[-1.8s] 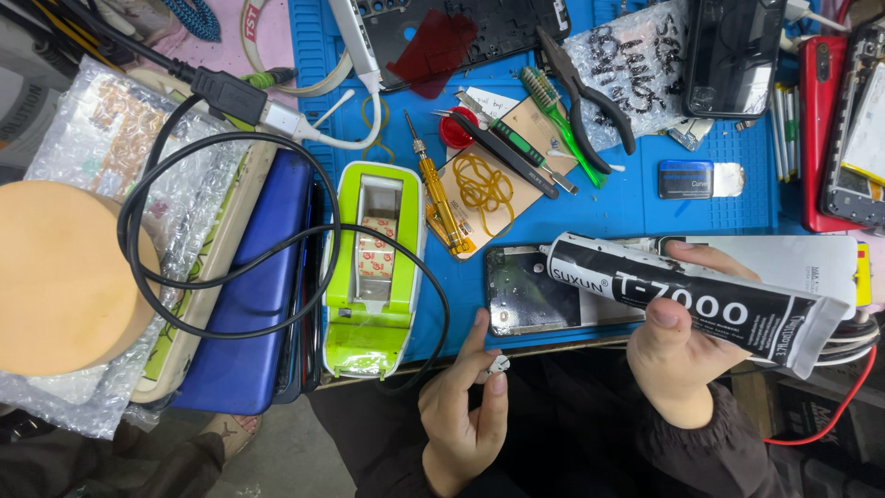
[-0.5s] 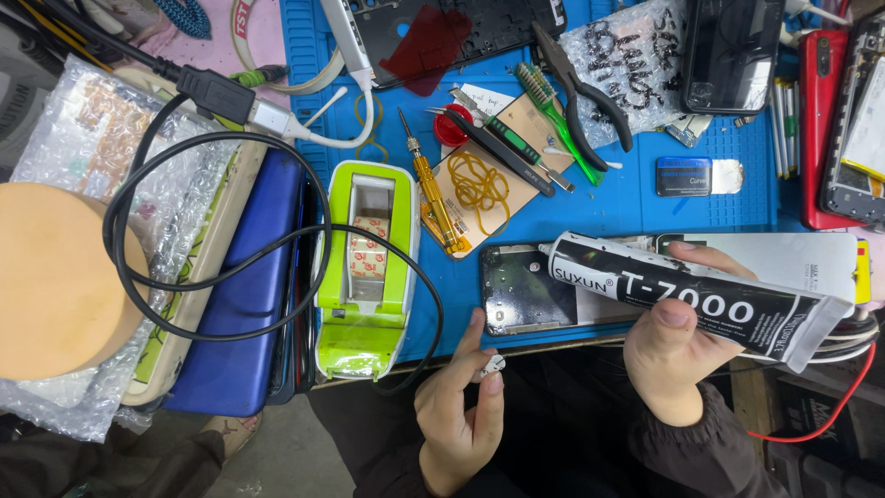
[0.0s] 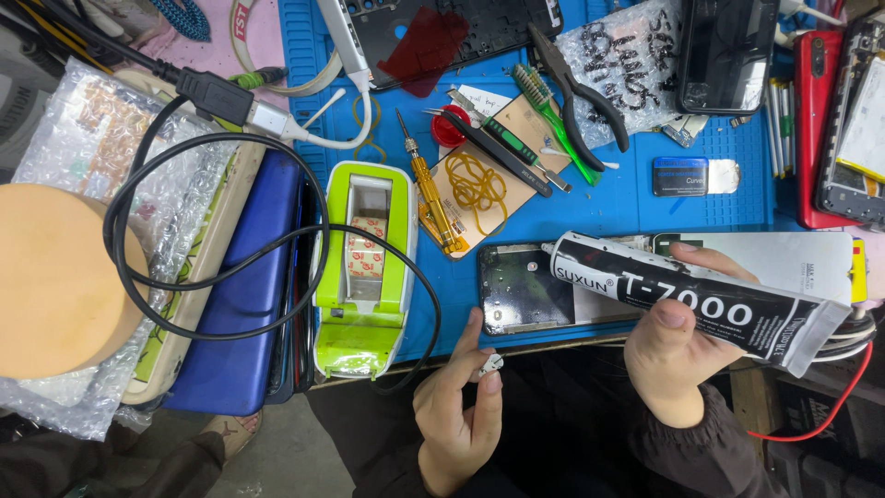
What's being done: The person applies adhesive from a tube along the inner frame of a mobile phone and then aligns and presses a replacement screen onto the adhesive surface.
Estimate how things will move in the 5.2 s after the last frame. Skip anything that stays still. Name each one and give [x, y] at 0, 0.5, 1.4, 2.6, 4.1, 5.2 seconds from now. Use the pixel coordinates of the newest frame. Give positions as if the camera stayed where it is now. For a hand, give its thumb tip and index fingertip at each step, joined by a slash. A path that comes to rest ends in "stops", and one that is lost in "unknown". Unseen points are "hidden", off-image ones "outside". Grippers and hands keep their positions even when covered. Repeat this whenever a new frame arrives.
black and white T-7000 glue tube: [693, 300] [701, 309] [716, 307] [744, 282] [775, 287] [771, 282]
right hand: [670, 317]/[714, 261] [672, 326]/[723, 277] [684, 320]/[732, 266] [730, 286]/[736, 246] [769, 290]/[788, 251] [756, 285]/[773, 249]

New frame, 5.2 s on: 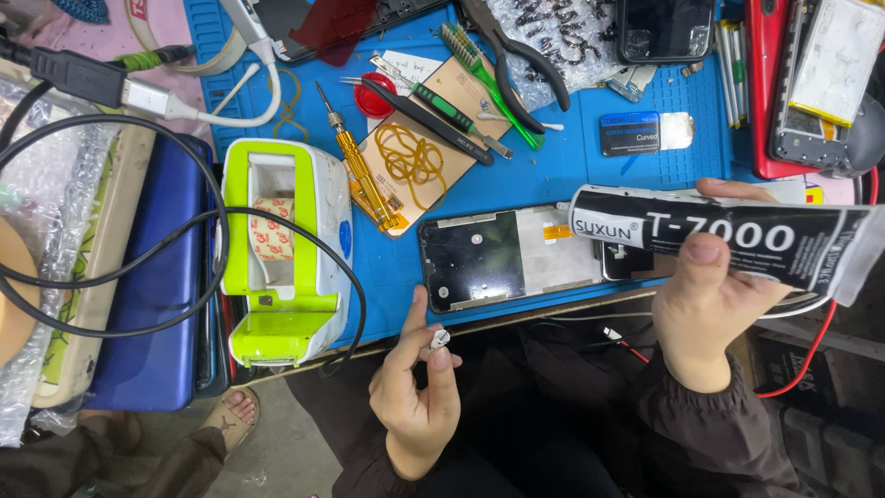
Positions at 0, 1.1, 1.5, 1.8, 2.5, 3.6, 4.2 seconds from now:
black and white T-7000 glue tube: [719, 235] [719, 210] [722, 213] [730, 213] [734, 211] [740, 221] [751, 223]
right hand: [698, 240]/[724, 200] [685, 218]/[710, 189] [681, 215]/[704, 192] [692, 213]/[713, 190] [694, 210]/[712, 197] [689, 222]/[716, 196] [709, 221]/[734, 194]

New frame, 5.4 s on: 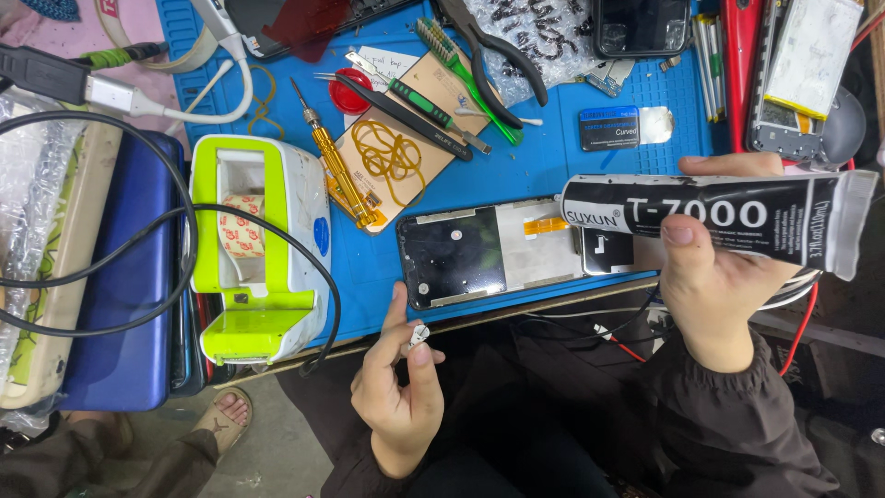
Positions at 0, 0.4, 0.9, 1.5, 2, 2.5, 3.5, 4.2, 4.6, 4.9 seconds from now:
black and white T-7000 glue tube: [712, 214] [703, 216] [718, 212] [726, 210] [727, 208] [733, 205] [798, 172] [629, 226] [562, 268] [557, 266]
small white glue tube cap: [419, 335] [419, 335] [420, 334] [419, 333] [418, 333] [418, 334] [420, 338] [424, 346] stops
left hand: [418, 339]/[410, 326] [419, 340]/[410, 326] [420, 340]/[411, 325] [421, 338]/[410, 325] [420, 339]/[410, 323] [420, 339]/[410, 324] [420, 343]/[412, 328] [425, 353]/[420, 338] [425, 360]/[416, 344] [424, 356]/[413, 342]
right hand: [668, 219]/[698, 182] [656, 220]/[689, 180] [665, 214]/[698, 183] [674, 215]/[703, 183] [678, 210]/[702, 193] [688, 209]/[705, 203] [873, 192]/[768, 173] [640, 236]/[602, 190] [539, 285]/[542, 238] [546, 280]/[556, 239]

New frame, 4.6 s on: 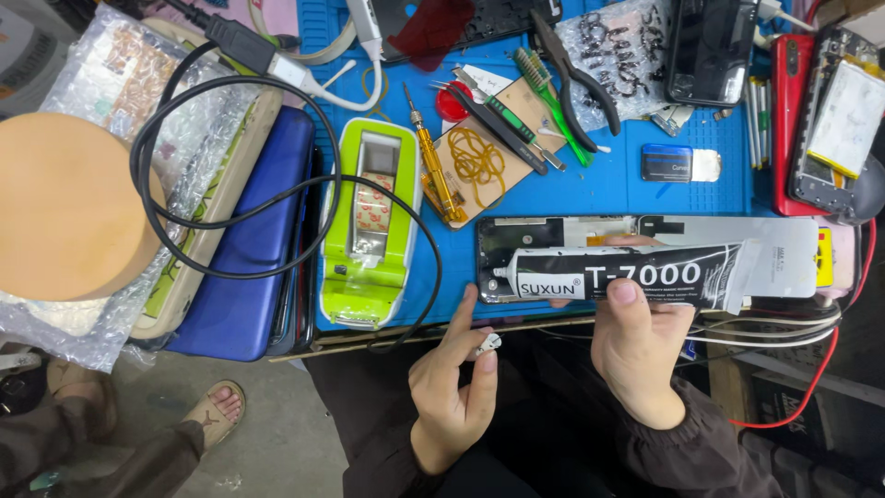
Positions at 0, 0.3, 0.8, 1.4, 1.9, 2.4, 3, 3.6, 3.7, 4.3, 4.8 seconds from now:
black and white T-7000 glue tube: [636, 274] [626, 274] [624, 273] [623, 274] [622, 277] stops

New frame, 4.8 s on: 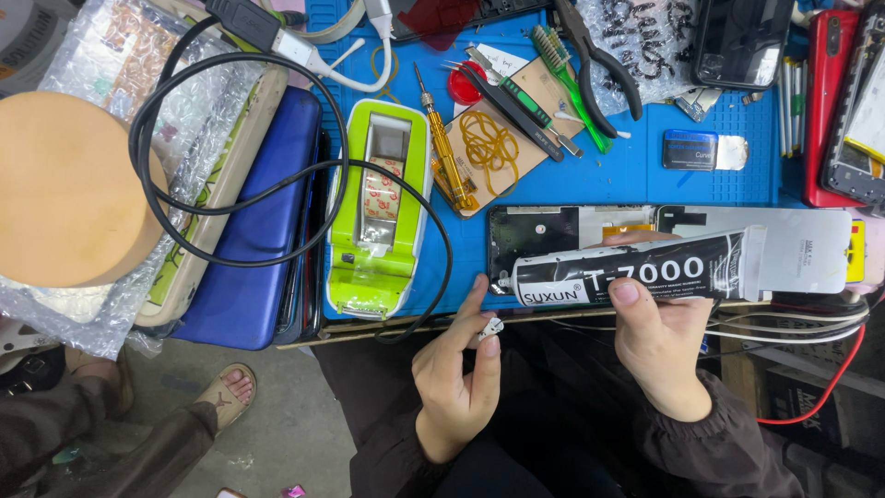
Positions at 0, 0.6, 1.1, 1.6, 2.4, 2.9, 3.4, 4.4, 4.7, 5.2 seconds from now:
black and white T-7000 glue tube: [636, 271] [634, 270] [645, 268] [639, 266] [634, 258] [643, 259] [647, 259] [653, 261] stops
right hand: [621, 280]/[627, 246] [617, 281]/[622, 252] [625, 278]/[638, 236] [619, 277]/[629, 237] [612, 270]/[620, 234] [624, 270]/[630, 236] [624, 271]/[627, 239] [630, 270]/[634, 237] [631, 272]/[635, 238] [638, 272]/[647, 235]

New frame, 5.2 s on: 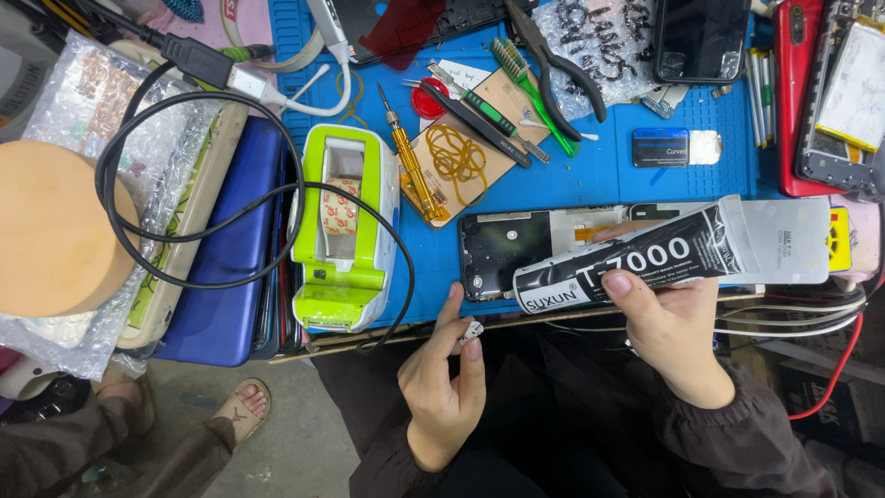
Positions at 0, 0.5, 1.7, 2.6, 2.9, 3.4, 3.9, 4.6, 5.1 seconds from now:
black and white T-7000 glue tube: [631, 259] [633, 260] [655, 261] [699, 262] [724, 259] [693, 266] [692, 265] [699, 264] [717, 259]
small white glue tube cap: [472, 331] [472, 329] [471, 326] [472, 321] [469, 319] [472, 320] [469, 320] [470, 319] [474, 313]
right hand: [610, 272]/[619, 235] [612, 273]/[620, 236] [630, 272]/[637, 240] [668, 273]/[678, 241] [693, 268]/[698, 242] [664, 275]/[675, 240] [661, 276]/[674, 241] [667, 274]/[679, 241] [686, 270]/[698, 239]

